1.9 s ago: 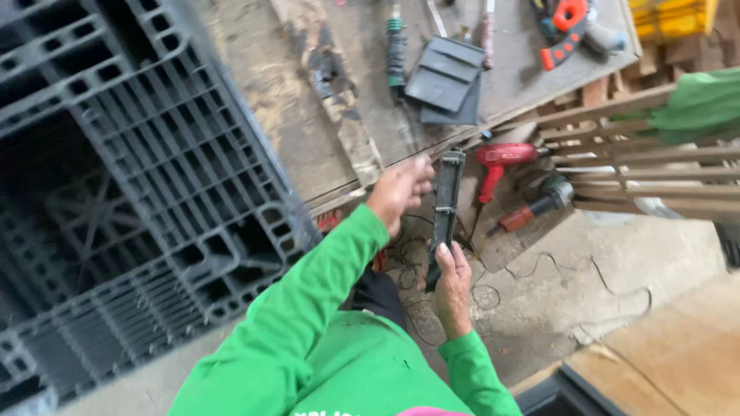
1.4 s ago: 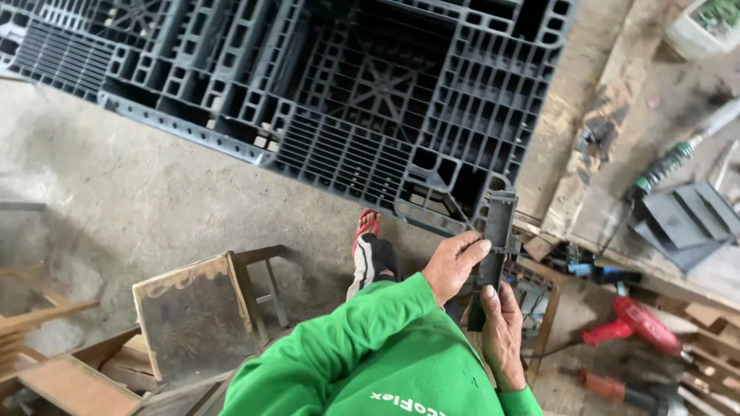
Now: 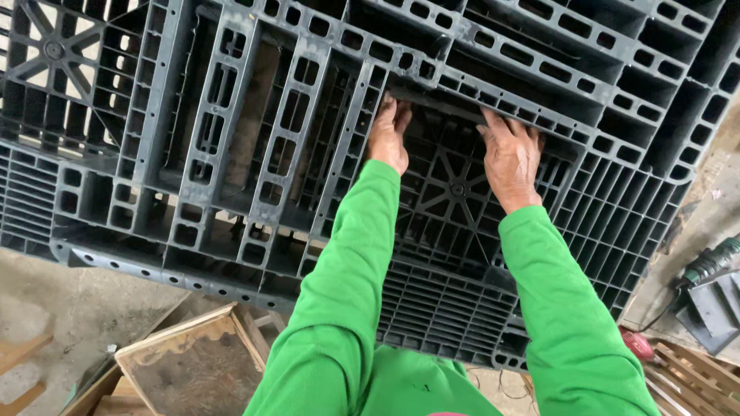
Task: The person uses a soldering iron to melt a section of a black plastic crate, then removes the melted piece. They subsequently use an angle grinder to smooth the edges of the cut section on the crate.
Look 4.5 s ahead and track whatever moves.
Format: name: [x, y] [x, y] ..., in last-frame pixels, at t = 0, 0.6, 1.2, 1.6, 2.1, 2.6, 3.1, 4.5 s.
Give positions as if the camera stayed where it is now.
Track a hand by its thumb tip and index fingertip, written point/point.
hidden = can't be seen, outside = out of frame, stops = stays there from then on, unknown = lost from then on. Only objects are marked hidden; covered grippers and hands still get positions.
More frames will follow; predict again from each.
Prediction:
long black plastic strip: [451, 110] [454, 106] [472, 212] [515, 289] [567, 302] hidden hidden [551, 315]
angle grinder with orange handle: [612, 387] [612, 387] [612, 387] [612, 387] [612, 387] [613, 387] [604, 392] outside
left hand: [389, 100]/[394, 91] [397, 103]/[395, 101] [460, 217]/[469, 191] [539, 300]/[548, 292] [583, 325]/[600, 301] [548, 381]/[553, 370] [513, 363]/[514, 346] outside
right hand: [485, 130]/[486, 109] [485, 116]/[497, 106] [492, 260]/[478, 258] [474, 324]/[472, 307] [621, 391]/[613, 381] [610, 387]/[606, 402] [606, 386]/[599, 390] outside

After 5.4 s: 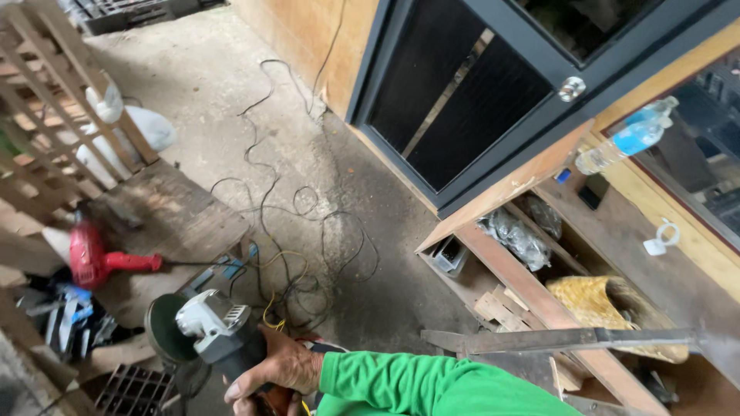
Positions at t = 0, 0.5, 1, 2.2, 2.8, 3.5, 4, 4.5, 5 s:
long black plastic strip: [197, 277] [197, 277] [197, 277] [197, 277] [203, 265] [257, 234] stops
angle grinder with orange handle: [231, 350] [407, 188] [329, 169] [329, 168] [339, 183] [324, 180] [322, 169] [314, 170] [312, 171]
left hand: [294, 354]/[260, 328] [384, 282]/[396, 259] [367, 243]/[362, 225] [375, 252]/[369, 223] [219, 302]/[180, 299] [276, 269]/[242, 264] [276, 263]/[242, 262] stops
right hand: [236, 389]/[234, 372] [390, 205]/[383, 202] [328, 185]/[325, 185] [333, 181]/[329, 186] [339, 212]/[335, 180] [333, 213]/[325, 170] [333, 196]/[329, 155] [326, 194]/[320, 152] [325, 197]/[318, 155]

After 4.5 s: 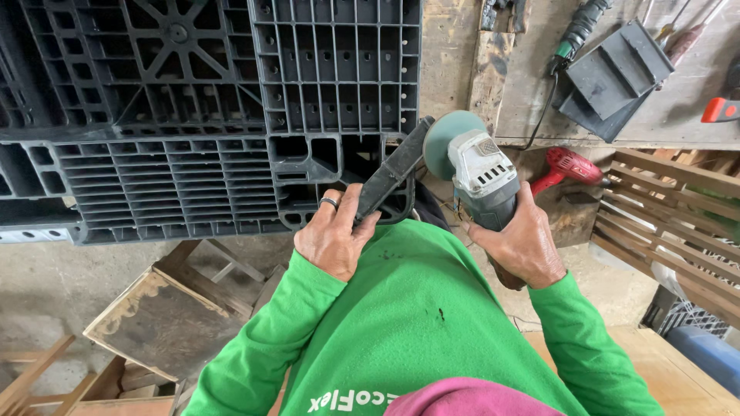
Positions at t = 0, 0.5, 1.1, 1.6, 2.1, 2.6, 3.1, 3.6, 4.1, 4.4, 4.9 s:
angle grinder with orange handle: [487, 196] [486, 195] [489, 188] [493, 181] [500, 176] [474, 211] [471, 212] [469, 215] [469, 213] [471, 208] [476, 202]
right hand: [470, 223]/[504, 187] [467, 224]/[501, 189] [469, 221]/[505, 178] [473, 213]/[507, 175] [479, 208]/[514, 171] [458, 241]/[492, 201] [453, 242]/[489, 204] [456, 240]/[491, 199] [459, 232]/[496, 188] stops

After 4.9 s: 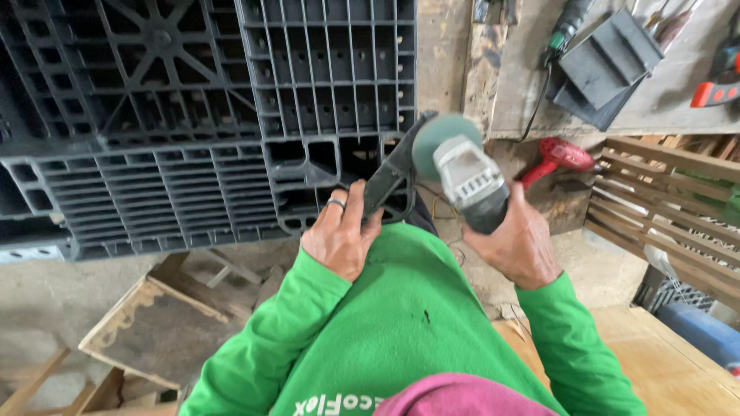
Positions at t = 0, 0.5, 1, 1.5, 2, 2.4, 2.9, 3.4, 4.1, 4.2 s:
long black plastic strip: [394, 165] [394, 161] [393, 178] [385, 174] stops
angle grinder with orange handle: [478, 195] [475, 195] [493, 204] [483, 183] [482, 181] [478, 182] [479, 183] [483, 180] [498, 172] [492, 170]
left hand: [380, 214]/[360, 180] [381, 208]/[362, 174] [378, 224]/[355, 193] stops
right hand: [464, 225]/[499, 185] [463, 223]/[496, 191] [473, 239]/[498, 194] [471, 218]/[496, 173] [470, 218]/[497, 174] [464, 221]/[492, 176] [466, 221]/[494, 176] [473, 217]/[499, 175] [482, 208]/[518, 169] [475, 209]/[509, 168]

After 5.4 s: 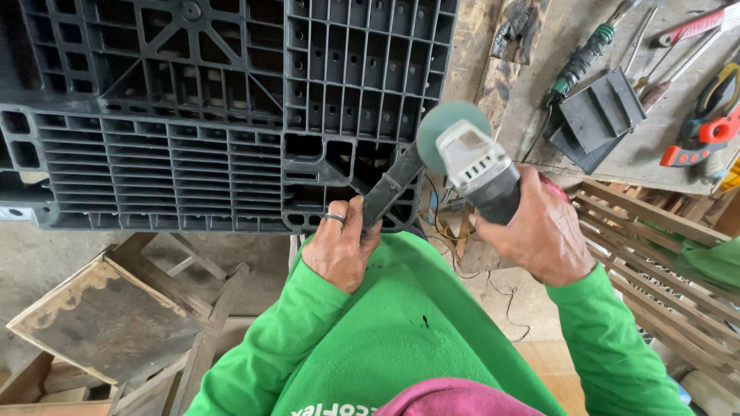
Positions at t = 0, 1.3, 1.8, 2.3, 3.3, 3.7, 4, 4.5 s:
angle grinder with orange handle: [488, 183] [498, 177] [499, 191] [493, 184] [506, 173] [493, 155] [494, 176] [490, 196]
right hand: [480, 214]/[517, 172] [492, 227]/[527, 184] [494, 230]/[528, 190] [497, 230]/[530, 190] [505, 217]/[535, 170] [500, 199]/[524, 146] [494, 216]/[521, 163] [485, 227]/[515, 185]

